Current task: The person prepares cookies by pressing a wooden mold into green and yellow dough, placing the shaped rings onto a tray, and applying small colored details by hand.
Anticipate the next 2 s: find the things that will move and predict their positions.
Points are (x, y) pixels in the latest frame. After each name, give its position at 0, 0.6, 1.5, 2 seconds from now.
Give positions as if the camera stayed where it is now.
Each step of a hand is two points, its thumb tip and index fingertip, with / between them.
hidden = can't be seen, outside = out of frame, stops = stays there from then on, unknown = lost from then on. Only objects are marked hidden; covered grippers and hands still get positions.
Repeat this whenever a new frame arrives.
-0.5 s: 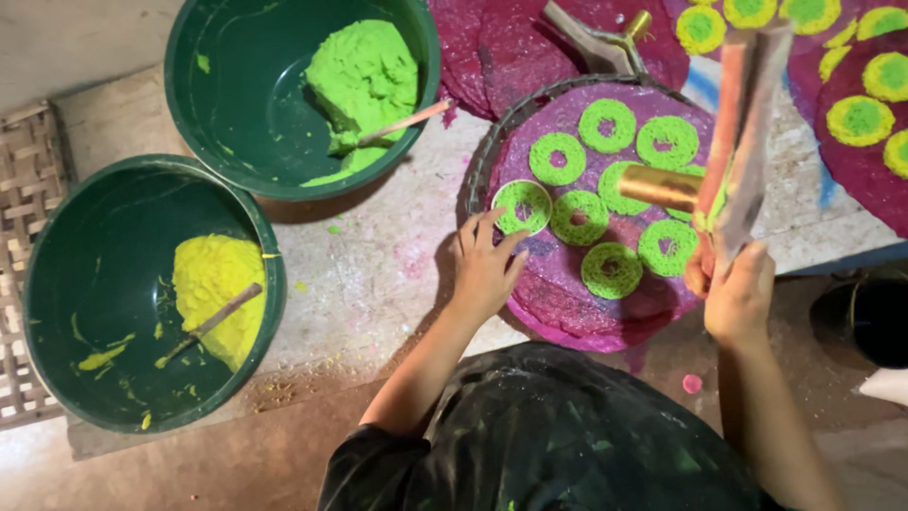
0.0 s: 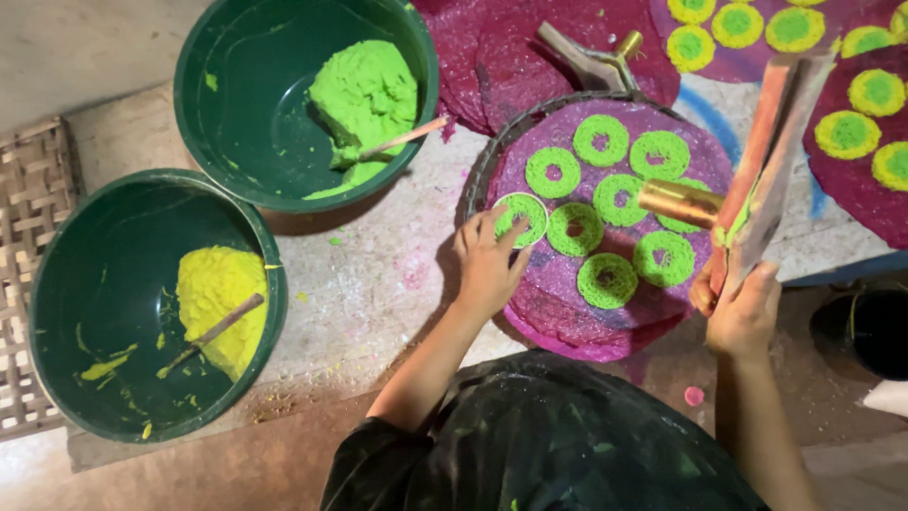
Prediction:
wooden dough press with brass barrel: (731, 216) (739, 213) (487, 65) (487, 65)
small white ring mold: (519, 220) (518, 220) (402, 313) (393, 316)
wooden dough press with brass barrel: (596, 65) (596, 65) (617, 55) outside
left hand: (530, 250)/(526, 220) (535, 249)/(487, 187) (427, 335)/(368, 292) (409, 286)/(365, 250)
right hand: (784, 266)/(719, 282) (785, 262)/(716, 271) (552, 68)/(572, 27) (629, 7)/outside

